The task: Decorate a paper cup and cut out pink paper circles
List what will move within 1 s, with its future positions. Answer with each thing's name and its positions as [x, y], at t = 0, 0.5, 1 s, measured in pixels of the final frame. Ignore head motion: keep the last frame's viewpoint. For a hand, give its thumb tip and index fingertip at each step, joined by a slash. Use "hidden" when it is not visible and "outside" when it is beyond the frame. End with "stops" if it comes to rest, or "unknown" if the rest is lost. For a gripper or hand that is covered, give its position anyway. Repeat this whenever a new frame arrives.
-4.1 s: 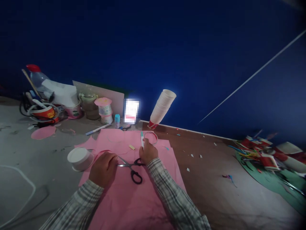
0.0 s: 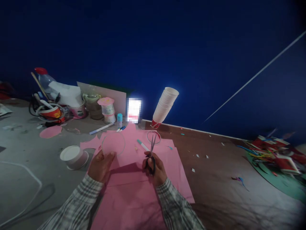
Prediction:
black-handled scissors: [151, 155] [140, 168] [161, 155]
pink paper sheet: [122, 147] [126, 149] [129, 151]
right hand: [149, 158]/[145, 154] [135, 174]/[136, 161] [152, 156]/[156, 151]

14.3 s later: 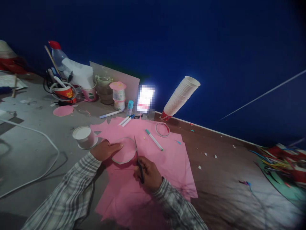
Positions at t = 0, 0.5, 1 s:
pink paper circle: hidden [122, 152] [125, 135]

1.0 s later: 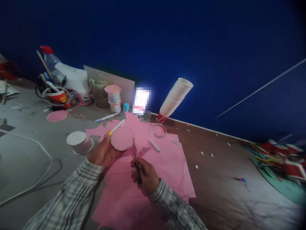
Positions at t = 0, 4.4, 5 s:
pink paper circle: [122, 139] [121, 145] [122, 143]
left hand: [110, 132]/[119, 131] [123, 147]/[120, 155] [132, 149]/[132, 150]

